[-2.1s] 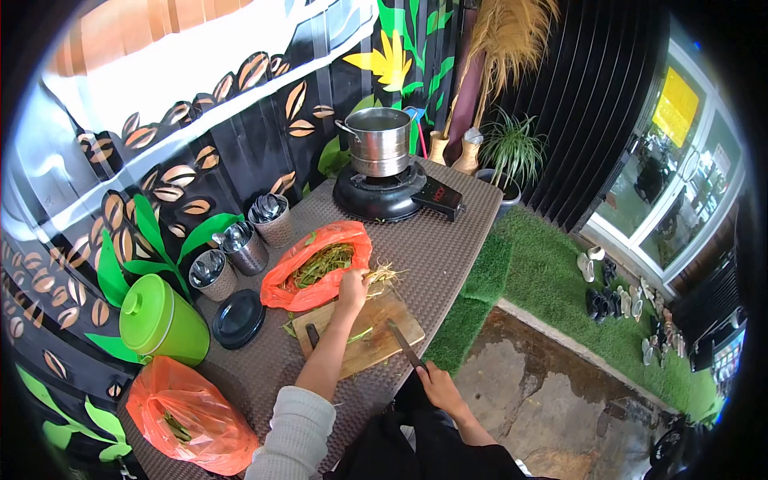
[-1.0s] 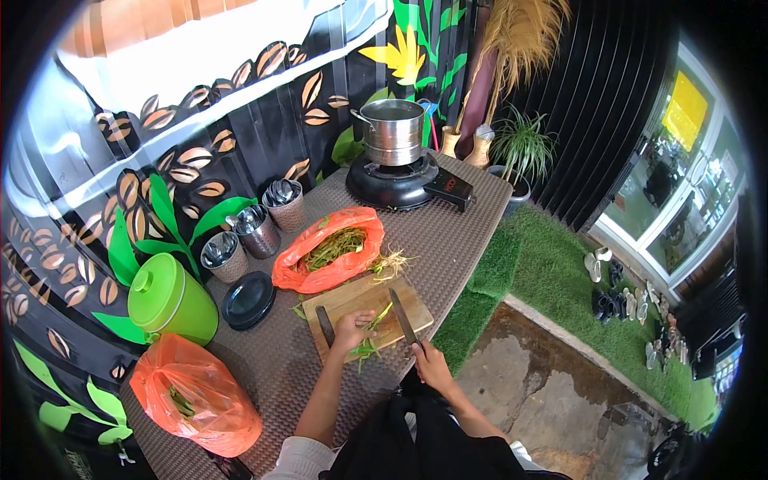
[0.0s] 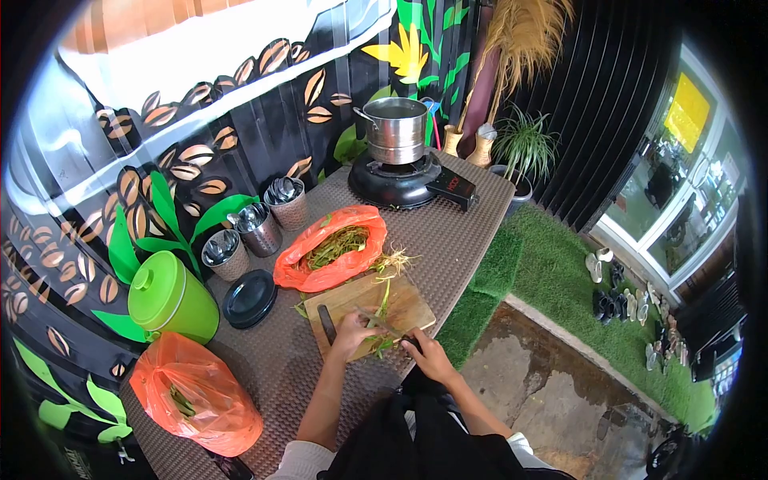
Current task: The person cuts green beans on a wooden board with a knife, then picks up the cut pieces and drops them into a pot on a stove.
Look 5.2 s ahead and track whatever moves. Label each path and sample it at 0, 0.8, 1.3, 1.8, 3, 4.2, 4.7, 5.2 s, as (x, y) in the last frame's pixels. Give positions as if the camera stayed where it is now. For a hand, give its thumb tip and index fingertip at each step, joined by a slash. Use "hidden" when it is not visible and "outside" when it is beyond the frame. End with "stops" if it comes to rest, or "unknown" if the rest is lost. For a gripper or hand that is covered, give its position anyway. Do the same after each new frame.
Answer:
kitchen knife with black handle: (391, 331) (393, 303) (390, 296) (391, 254) (404, 299) (390, 313) (389, 317) (389, 304)
leafy green vegetable stalks: (380, 329) (393, 333) (396, 330) (379, 313) (388, 305) (400, 305) (400, 308) (391, 316)
left hand: (384, 327)/(378, 309) (393, 337)/(399, 320) (397, 335)/(402, 318) (378, 312)/(378, 303) (388, 307)/(385, 295) (394, 311)/(389, 297) (394, 314)/(392, 301) (391, 318)/(384, 304)
right hand: (407, 339)/(413, 332) (413, 318)/(420, 305) (408, 312)/(412, 295) (397, 251)/(390, 261) (414, 307)/(414, 299) (414, 321)/(417, 290) (414, 323)/(410, 300) (407, 315)/(408, 301)

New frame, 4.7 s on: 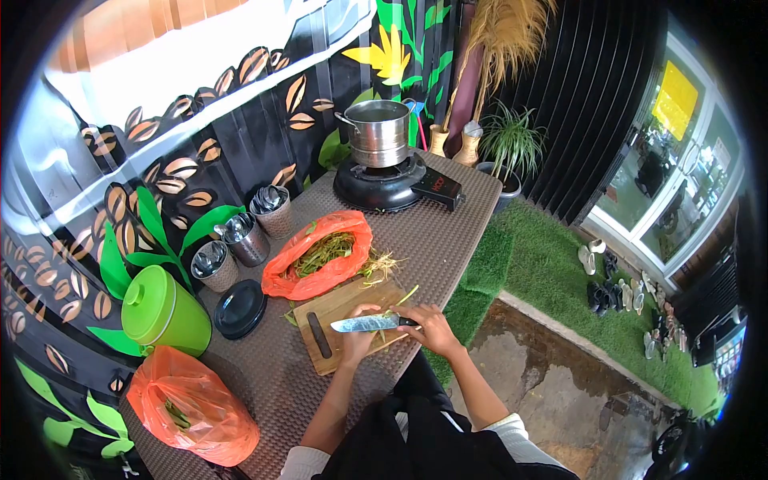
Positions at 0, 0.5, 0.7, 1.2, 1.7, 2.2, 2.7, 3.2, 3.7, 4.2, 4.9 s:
kitchen knife with black handle: (376, 323) (375, 309) (372, 305) (371, 303) (368, 321) (358, 328) (357, 324) (368, 316) (365, 311) (364, 308) (376, 301)
leafy green vegetable stalks: (386, 313) (378, 321) (375, 319) (341, 321) (358, 319) (364, 319) (367, 319) (375, 323) (375, 325) (374, 325) (360, 325)
left hand: (381, 319)/(378, 306) (379, 323)/(371, 310) (377, 322)/(370, 310) (340, 315)/(336, 312) (353, 312)/(356, 309) (357, 311)/(360, 307) (358, 311)/(362, 309) (365, 318)/(368, 313) (370, 319)/(374, 315) (369, 320)/(373, 314) (351, 317)/(356, 316)
right hand: (401, 328)/(396, 305) (394, 320)/(395, 305) (390, 314)/(393, 302) (389, 309)/(388, 309) (381, 331)/(378, 323) (375, 338)/(371, 325) (378, 337)/(373, 325) (382, 330)/(380, 313) (382, 327)/(382, 309) (379, 325)/(378, 312) (392, 307)/(390, 314)

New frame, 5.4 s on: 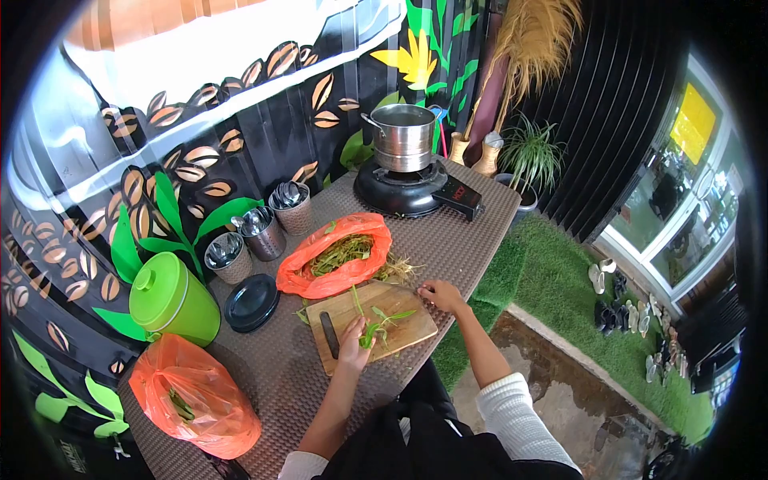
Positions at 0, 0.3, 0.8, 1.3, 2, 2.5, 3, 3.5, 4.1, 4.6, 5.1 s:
kitchen knife with black handle: (410, 289) (403, 266) (416, 271) (388, 323) (386, 316) (390, 310) (418, 298) (394, 332) (390, 322) (404, 313) (399, 315)
leafy green vegetable stalks: (372, 324) (377, 319) (379, 318) (382, 320) (390, 323) (385, 324) (378, 320) (381, 317) (384, 317) (376, 320) (360, 318)
left hand: (361, 316)/(363, 315) (367, 314)/(370, 311) (371, 311)/(373, 307) (378, 315)/(378, 308) (384, 320)/(389, 313) (377, 319)/(381, 315) (368, 316)/(369, 315) (377, 318)/(374, 314) (381, 319)/(378, 313) (376, 322)/(373, 318) (360, 317)/(357, 315)
right hand: (419, 287)/(423, 287) (414, 267)/(416, 265) (434, 282)/(428, 285) (410, 340)/(402, 331) (398, 339)/(398, 318) (399, 328)/(399, 316) (427, 311)/(423, 315) (401, 341)/(403, 328) (404, 342)/(405, 323) (412, 327)/(409, 320) (410, 326)/(403, 319)

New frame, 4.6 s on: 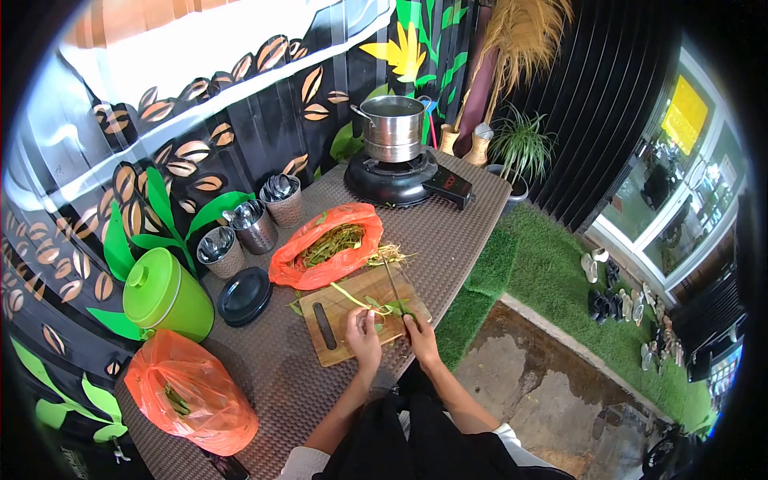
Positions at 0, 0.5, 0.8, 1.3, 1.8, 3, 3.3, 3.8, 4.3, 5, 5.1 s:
kitchen knife with black handle: (397, 300) (392, 301) (387, 305) (389, 317) (402, 294) (374, 294) (397, 290) (422, 293) (422, 281) (402, 287) (403, 286)
leafy green vegetable stalks: (370, 307) (354, 307) (358, 304) (364, 310) (368, 310) (360, 313) (379, 312) (389, 306) (394, 305) (393, 311) (393, 312)
left hand: (369, 310)/(366, 306) (353, 305)/(351, 304) (360, 306)/(357, 302) (366, 312)/(362, 308) (369, 304)/(365, 304) (356, 310)/(352, 311) (379, 308)/(374, 306) (370, 303)/(371, 303) (387, 297)/(384, 288) (390, 303)/(393, 295) (391, 303)/(393, 295)
right hand: (406, 314)/(403, 308) (404, 312)/(397, 306) (395, 318)/(387, 310) (392, 318)/(386, 310) (405, 310)/(395, 308) (378, 299)/(378, 304) (389, 303)/(396, 313) (410, 305)/(417, 312) (430, 296)/(423, 306) (418, 302)/(405, 302) (419, 303)/(405, 302)

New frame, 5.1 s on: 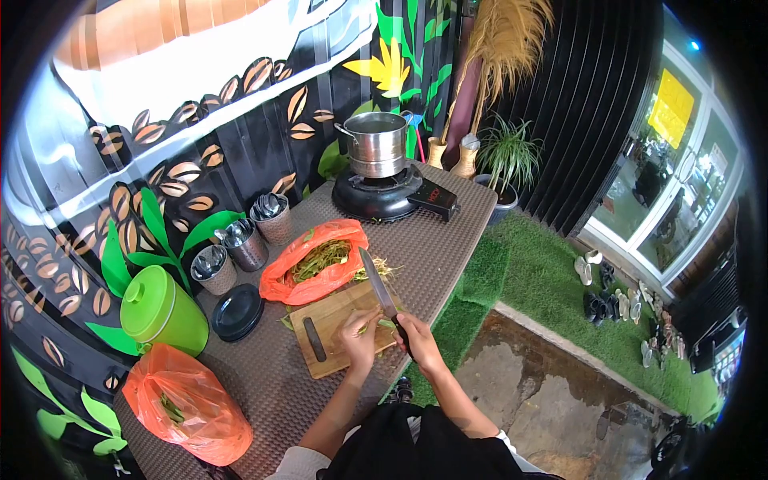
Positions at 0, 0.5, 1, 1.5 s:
leafy green vegetable stalks: (377, 323) (378, 321) (379, 315) (376, 304)

